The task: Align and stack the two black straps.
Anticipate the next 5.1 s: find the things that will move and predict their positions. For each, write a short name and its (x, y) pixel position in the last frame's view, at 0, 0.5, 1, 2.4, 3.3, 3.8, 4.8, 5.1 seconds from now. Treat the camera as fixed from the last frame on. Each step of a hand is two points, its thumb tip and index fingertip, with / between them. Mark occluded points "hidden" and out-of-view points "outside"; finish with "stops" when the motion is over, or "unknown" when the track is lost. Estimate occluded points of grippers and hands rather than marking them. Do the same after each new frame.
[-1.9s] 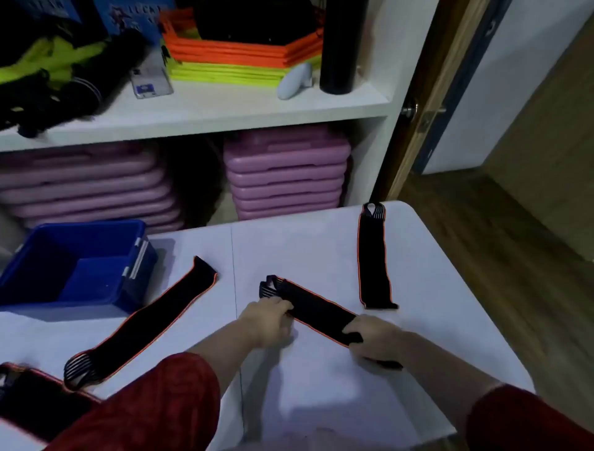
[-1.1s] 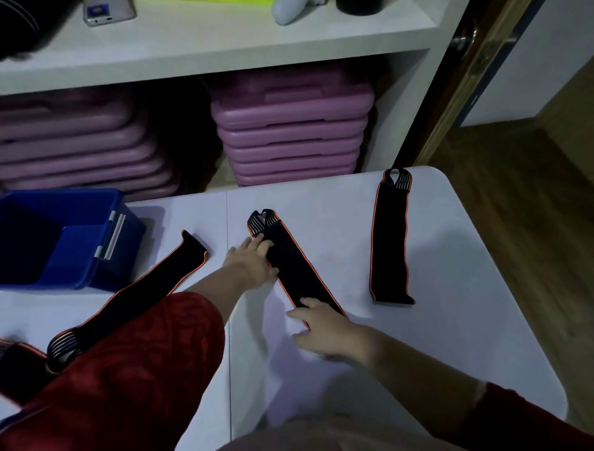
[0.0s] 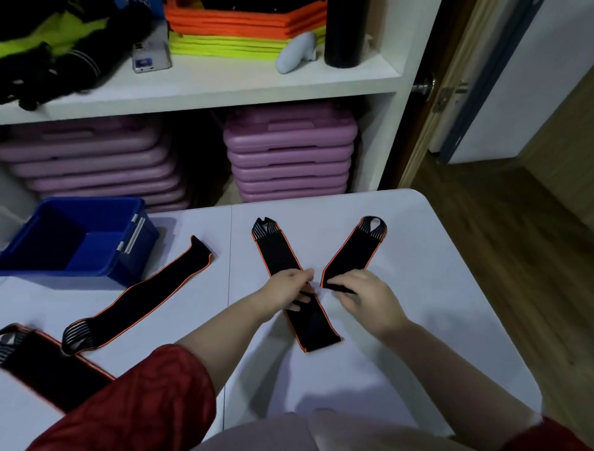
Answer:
black strap with orange edges: (291, 277) (291, 277) (291, 277) (256, 268) (267, 289) (275, 293) (303, 283) (303, 285)
black strap with orange edges: (355, 255) (340, 277) (336, 256) (289, 279) (297, 296) (303, 295) (310, 289) (308, 290)
left hand: (314, 269)/(317, 283) (331, 278)/(328, 277) (317, 235)/(307, 217) (264, 281)/(271, 245) (256, 291)/(262, 262) (244, 295)/(237, 270) (275, 296)/(273, 285) (267, 304)/(271, 283)
right hand: (340, 294)/(327, 283) (350, 304)/(343, 300) (375, 295)/(363, 293) (319, 347)/(307, 337) (332, 355)/(331, 333) (357, 342)/(359, 318) (370, 290)/(374, 282) (374, 293)/(383, 289)

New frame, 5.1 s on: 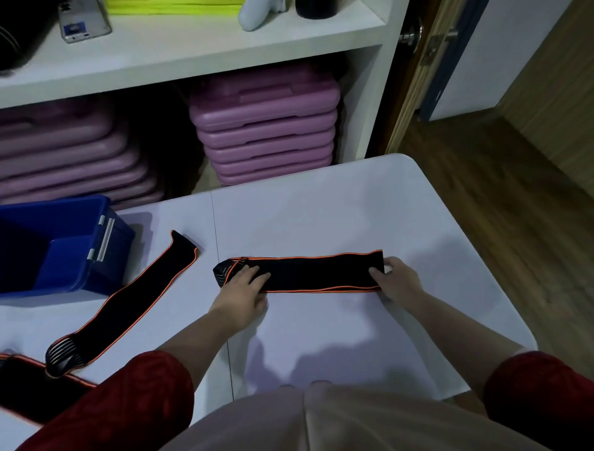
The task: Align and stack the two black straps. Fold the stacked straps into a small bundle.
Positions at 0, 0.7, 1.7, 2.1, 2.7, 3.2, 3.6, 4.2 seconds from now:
black strap with orange edges: (303, 276) (301, 275) (295, 250) (299, 245) (300, 253) (301, 257) stops
black strap with orange edges: (304, 272) (302, 273) (296, 248) (300, 244) (300, 252) (301, 256) stops
left hand: (264, 295)/(266, 271) (261, 295)/(260, 268) (262, 232)/(261, 224) (288, 257)/(286, 240) (310, 315)/(297, 292) (303, 328)/(302, 296) (295, 323)/(297, 299) (290, 319)/(285, 327)
right hand: (373, 269)/(381, 264) (376, 265)/(384, 272) (339, 287)/(346, 282) (323, 297)/(327, 279) (324, 307)/(325, 284) (333, 326)/(325, 303) (333, 329)/(318, 300) (326, 307)/(320, 295)

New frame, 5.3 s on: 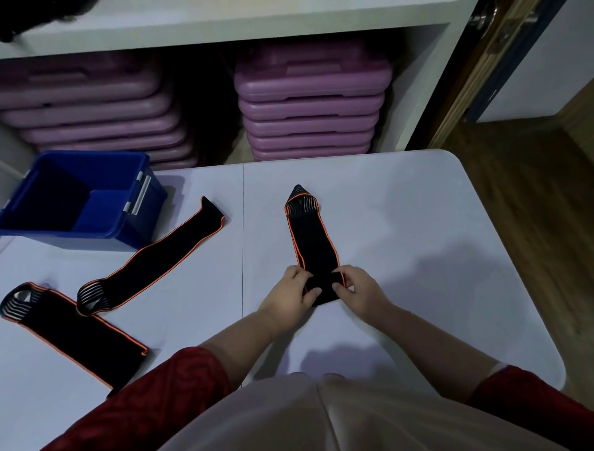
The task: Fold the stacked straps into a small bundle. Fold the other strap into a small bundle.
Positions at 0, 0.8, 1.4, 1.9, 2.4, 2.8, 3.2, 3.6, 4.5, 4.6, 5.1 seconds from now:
black strap with orange edges: (314, 246) (307, 245) (303, 247) (305, 245) (302, 254) (303, 259) (301, 270) (300, 267) (110, 269) (98, 274) (78, 271)
black strap with orange edges: (314, 246) (307, 245) (303, 247) (305, 245) (302, 254) (303, 259) (301, 270) (300, 267) (110, 269) (98, 274) (78, 271)
black strap with orange edges: (76, 336) (76, 336) (76, 336) (76, 336) (76, 336) (76, 336) (76, 336) (76, 336) (76, 336) (76, 336) (87, 342)
left hand: (318, 289)/(312, 273) (313, 290)/(301, 263) (314, 298)/(302, 263) (311, 284)/(304, 264) (306, 279)/(298, 260) (298, 301)/(300, 270) (293, 275)/(287, 268) (290, 285)/(293, 258) (84, 276)/(95, 276) (69, 280)/(78, 277) (29, 344)/(42, 319)
right hand: (337, 286)/(335, 277) (329, 281)/(328, 266) (326, 275)/(325, 266) (318, 275)/(319, 257) (318, 288)/(315, 262) (320, 277)/(313, 267) (314, 273)/(314, 258) (301, 264)/(308, 276) (92, 263)/(104, 265) (74, 268)/(92, 268) (63, 261)/(78, 261)

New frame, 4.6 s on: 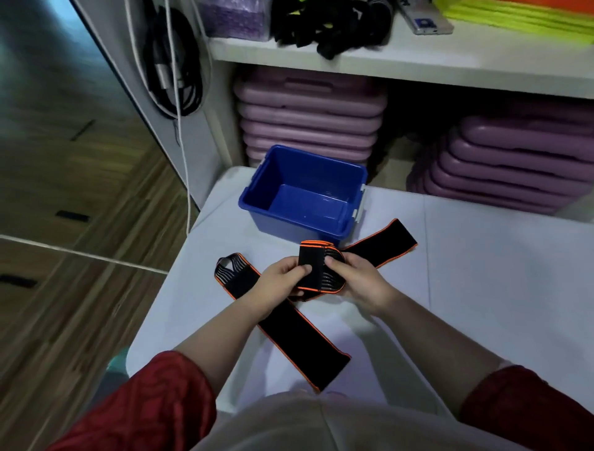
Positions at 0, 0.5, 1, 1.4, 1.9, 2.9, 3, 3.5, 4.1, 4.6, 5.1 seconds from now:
black strap with orange edges: (320, 268) (280, 256) (264, 255) stops
black strap with orange edges: (320, 268) (280, 256) (264, 255) stops
black strap with orange edges: (381, 245) (381, 245) (381, 245) (365, 266) (500, 301) (539, 326) (550, 345) (526, 368) (498, 295) (509, 276) (510, 285)
black strap with orange edges: (286, 325) (281, 324) (275, 333) (311, 350) (455, 368) (507, 369) (507, 369) (500, 368) (478, 297) (486, 277) (485, 282)
left hand: (308, 268)/(315, 268) (239, 310)/(243, 289) (232, 333)/(234, 304) (268, 356)/(266, 326) (401, 372)/(394, 337) (425, 286)/(424, 294) (431, 298)/(430, 305) (414, 340)/(403, 326) (428, 277)/(422, 271) (477, 290)/(470, 266) (472, 329)/(458, 322)
right hand: (323, 260)/(320, 261) (282, 245)/(288, 248) (265, 247)/(280, 241) (352, 300)/(352, 274) (473, 322)/(470, 299) outside outside (583, 386)/outside (551, 345)/(554, 339) (514, 356)/(512, 333) (514, 350)/(502, 324)

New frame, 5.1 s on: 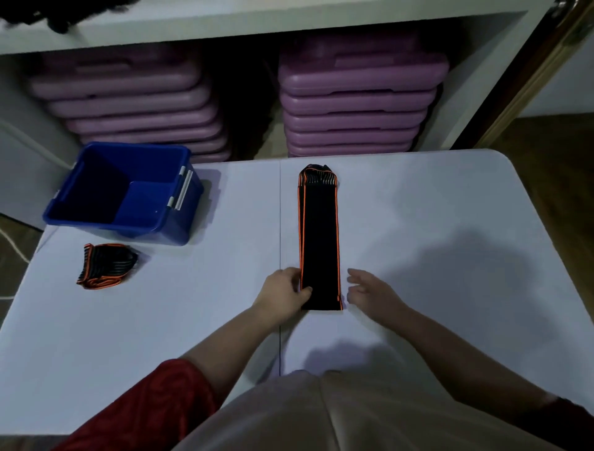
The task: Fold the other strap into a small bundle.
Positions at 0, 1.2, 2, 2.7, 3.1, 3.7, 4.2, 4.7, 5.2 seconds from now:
black strap with orange edges: (320, 239) (320, 234) (320, 253) (321, 257) (321, 260) (310, 259) (322, 264) (321, 278) (307, 273)
black strap with orange edges: (317, 239) (320, 235) (320, 253) (321, 257) (321, 260) (310, 259) (322, 264) (321, 278) (307, 273)
left hand: (308, 288)/(302, 283) (308, 225)/(301, 219) (312, 309)/(312, 286) (316, 306)/(315, 301) (316, 312)/(314, 281) (316, 306)/(311, 286) (313, 305)/(310, 275) (313, 289)/(306, 267) (307, 283)/(305, 272)
right hand: (348, 297)/(345, 274) (342, 229)/(348, 216) (337, 306)/(338, 296) (341, 307)/(335, 289) (338, 291)/(337, 284) (333, 306)/(331, 280) (323, 274)/(333, 276) (329, 279)/(335, 268) (318, 263)/(315, 259)

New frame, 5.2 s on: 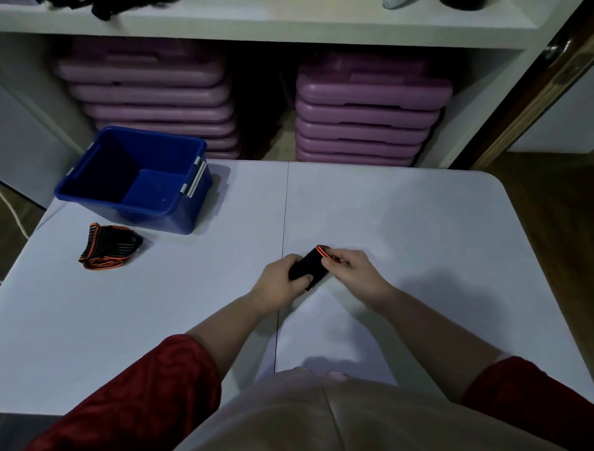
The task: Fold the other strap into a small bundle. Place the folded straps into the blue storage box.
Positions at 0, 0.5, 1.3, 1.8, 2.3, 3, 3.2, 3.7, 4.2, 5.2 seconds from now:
black strap with orange edges: (110, 246) (110, 246) (110, 246) (110, 246) (110, 246) (106, 246) (115, 251) (78, 235) (136, 186) (134, 204)
black strap with orange edges: (110, 246) (110, 246) (110, 246) (110, 246) (110, 246) (106, 246) (115, 251) (78, 235) (136, 186) (134, 204)
black strap with orange edges: (311, 267) (278, 240) (122, 164) (139, 178) (132, 179) (123, 177) stops
black strap with orange edges: (311, 267) (278, 240) (122, 164) (139, 178) (132, 179) (123, 177) stops
left hand: (309, 277)/(307, 268) (267, 250)/(274, 249) (81, 174)/(84, 165) (70, 174)/(75, 170) (82, 182)/(82, 178) (90, 238)/(95, 249) (100, 248)/(99, 251) (49, 235)/(60, 226) (63, 171)/(63, 166) (77, 184)/(75, 177)
right hand: (322, 258)/(319, 256) (283, 240)/(277, 236) (111, 162)/(127, 160) (129, 171)/(146, 178) (121, 158)/(155, 169) (83, 230)/(115, 234) (98, 239)/(122, 246) (65, 232)/(82, 225) (118, 179)/(135, 182) (124, 210)/(141, 202)

